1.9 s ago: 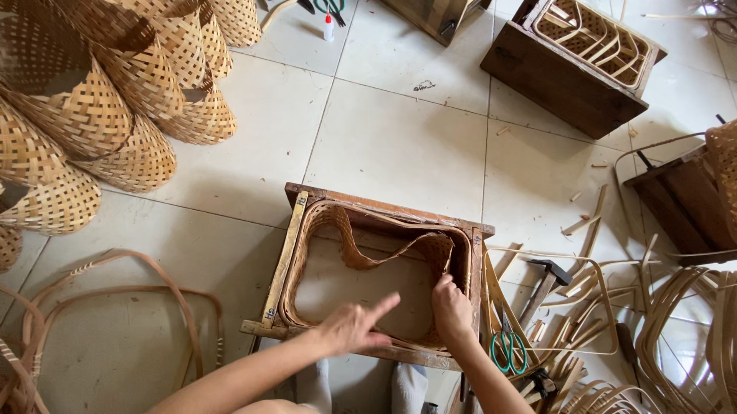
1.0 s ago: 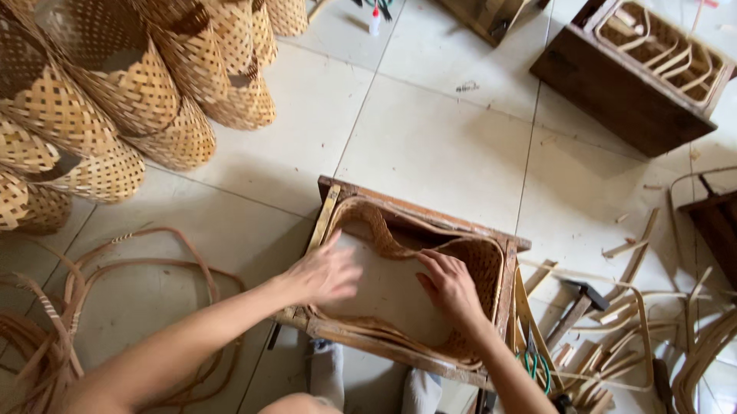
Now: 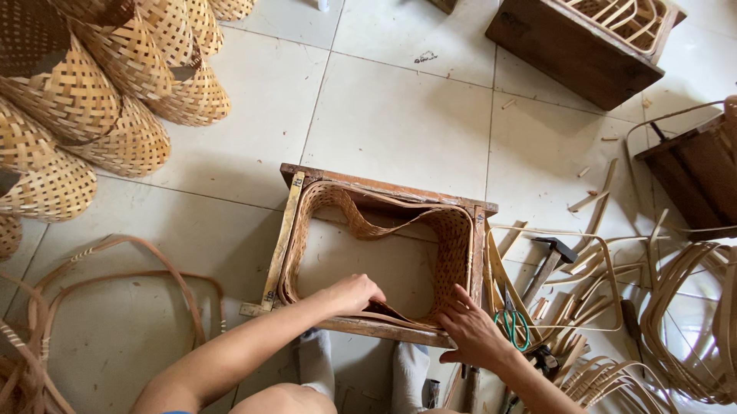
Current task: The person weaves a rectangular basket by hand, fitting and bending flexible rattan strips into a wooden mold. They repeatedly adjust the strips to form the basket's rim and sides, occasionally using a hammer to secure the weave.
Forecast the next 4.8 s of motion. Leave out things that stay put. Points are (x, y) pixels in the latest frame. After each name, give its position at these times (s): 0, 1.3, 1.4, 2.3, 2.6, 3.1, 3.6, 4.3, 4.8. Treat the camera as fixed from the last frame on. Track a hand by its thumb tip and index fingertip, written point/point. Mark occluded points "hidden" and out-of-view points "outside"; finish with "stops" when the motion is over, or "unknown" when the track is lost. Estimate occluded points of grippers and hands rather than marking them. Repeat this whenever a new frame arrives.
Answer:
left hand: (364, 300)/(383, 296) (401, 215)/(399, 179) (399, 219)/(399, 177) (396, 215)/(395, 184) (399, 213)/(394, 185) (411, 203)/(401, 180) (367, 343)/(379, 309) (369, 341)/(363, 306) (368, 338)/(367, 306)
right hand: (440, 362)/(437, 312) (373, 232)/(374, 234) (382, 240)/(379, 239) (393, 219)/(396, 221) (382, 218)/(375, 209) (382, 220)/(375, 221) (368, 317)/(365, 322) (379, 323)/(380, 304) (385, 318)/(383, 308)

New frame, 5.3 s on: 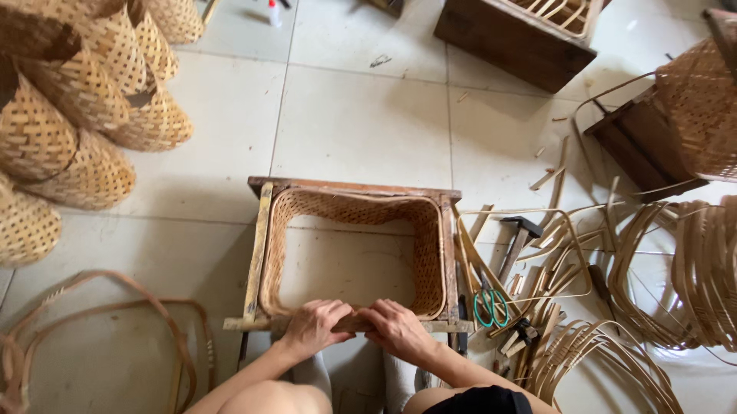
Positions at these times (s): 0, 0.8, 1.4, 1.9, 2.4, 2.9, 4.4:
thin rectangular bamboo hoop: (521, 259) (533, 246) (558, 241) (389, 177) (380, 245) (362, 265) (357, 261)
left hand: (349, 339)/(347, 315) (348, 338)/(352, 307) (360, 258)/(361, 245) (370, 208)/(392, 189) (373, 306)/(374, 300) (370, 321)/(381, 317) (330, 228)/(333, 206)
right hand: (365, 338)/(359, 314) (494, 265)/(499, 269) (551, 280)/(556, 273) (499, 245)/(485, 245) (452, 189)/(445, 179) (391, 208)/(390, 204) (433, 263)/(426, 242)

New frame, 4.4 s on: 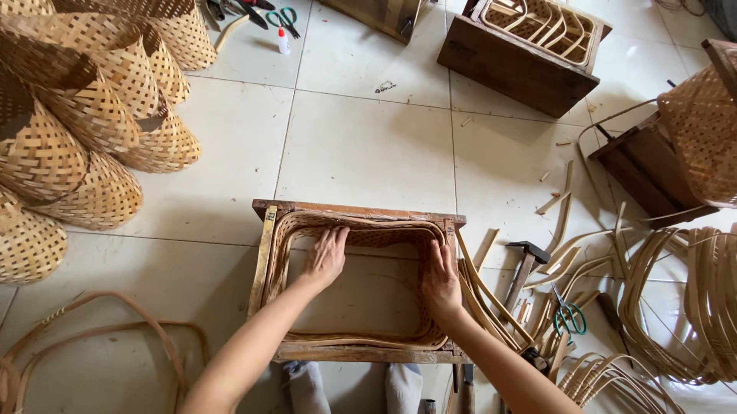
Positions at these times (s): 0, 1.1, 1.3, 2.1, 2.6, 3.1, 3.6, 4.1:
left hand: (337, 248)/(340, 225) (353, 244)/(345, 251) (351, 239)/(349, 242) (310, 266)/(302, 233) (297, 331)/(298, 323) (298, 316)/(295, 313) stops
right hand: (440, 288)/(434, 265) (412, 286)/(412, 269) (414, 285)/(413, 268) (376, 255)/(362, 242) (361, 325)/(358, 322) (376, 290)/(373, 290) (358, 335)/(355, 331) (360, 313)/(361, 310)

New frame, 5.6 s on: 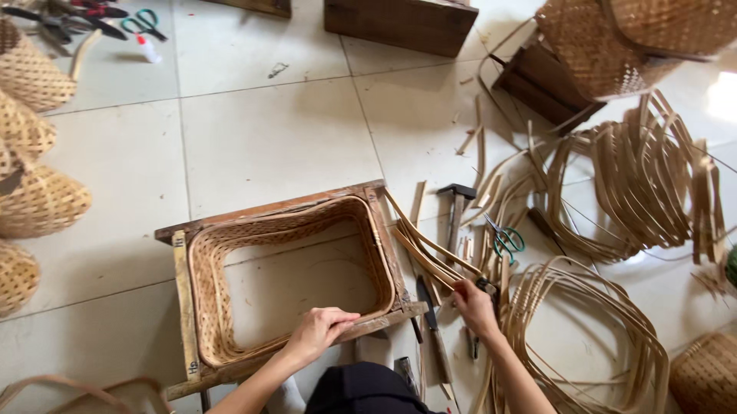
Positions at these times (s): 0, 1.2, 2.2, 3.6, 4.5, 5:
long knife with wooden handle: (435, 331) (438, 353) (456, 338) (468, 309) (412, 174) (440, 283)
left hand: (352, 320)/(357, 312) (352, 321)/(355, 316) (356, 322)/(356, 318) (354, 324)/(354, 321) (297, 213)/(291, 210) (292, 212)/(288, 196)
right hand: (454, 291)/(455, 283) (409, 302)/(416, 327) (421, 299)/(416, 319) (407, 314)/(397, 299) (366, 187)/(373, 189) (426, 235)/(428, 240)

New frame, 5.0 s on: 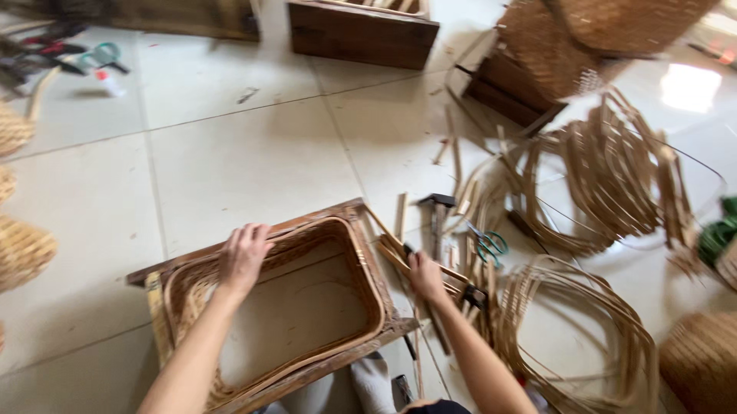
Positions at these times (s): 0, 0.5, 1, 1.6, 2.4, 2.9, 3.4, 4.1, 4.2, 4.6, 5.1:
rectangular wooden mold: (276, 313) (276, 313) (276, 313) (276, 313) (276, 313) (276, 313) (276, 313) (276, 313) (276, 313) (283, 297) (268, 312)
thin rectangular bamboo hoop: hidden (571, 341) (572, 343) (592, 288) (304, 301) (287, 288) (293, 294) (294, 285) (289, 279) (292, 275) (275, 297)
long knife with wooden handle: (427, 299) (422, 338) (422, 338) (422, 338) (422, 338) (422, 338) (422, 338) (422, 338) (422, 338) (422, 338) hidden
left hand: (270, 244)/(265, 229) (284, 288)/(284, 271) (337, 326)/(340, 317) (355, 353)/(359, 336) (236, 406)/(233, 388) outside/(219, 399) outside/(226, 399) (255, 409)/(226, 390) (254, 407)/(226, 393) (251, 403)/(225, 385) (247, 360)/(235, 346)
right hand: (409, 252)/(411, 256) (515, 366)/(521, 355) (541, 358)/(537, 351) (512, 333)/(513, 324) (295, 382)/(268, 377) (273, 384)/(259, 377) (279, 379)/(267, 378) (371, 233)/(379, 230) (362, 220)/(367, 221) (370, 220)/(372, 222) (383, 357)/(361, 311)

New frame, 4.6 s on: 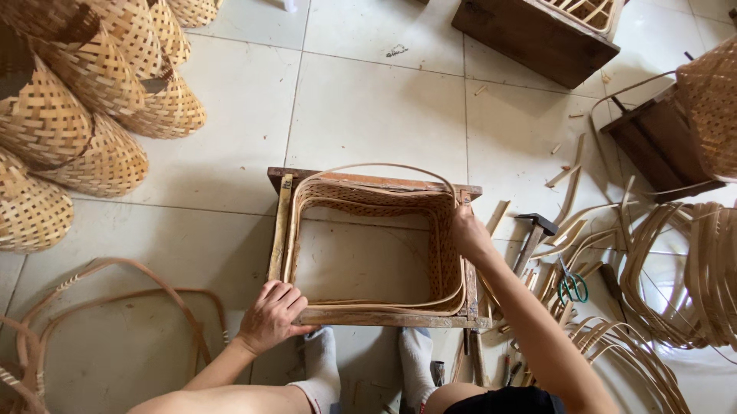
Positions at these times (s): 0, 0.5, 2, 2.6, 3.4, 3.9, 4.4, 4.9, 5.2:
rectangular wooden mold: (374, 251) (356, 258) (370, 264) (371, 259) (372, 264) (378, 252) stops
thin rectangular bamboo hoop: (378, 237) (359, 249) (377, 253) (376, 250) (374, 258) (379, 246) stops
left hand: (313, 328)/(297, 302) (313, 292)/(307, 275) (318, 337)/(299, 313) (312, 344)/(293, 318) (311, 340)/(293, 312) (314, 332)/(297, 304) (297, 214)/(281, 211) (300, 213)/(277, 209) (357, 205)/(369, 180)
right hand: (462, 219)/(461, 222) (435, 346)/(431, 296) (436, 341)/(453, 328) (442, 345)/(451, 314) (420, 343)/(432, 316) (393, 191)/(389, 184) (392, 205)/(389, 198) (392, 216)/(391, 210) (390, 207)/(389, 199)

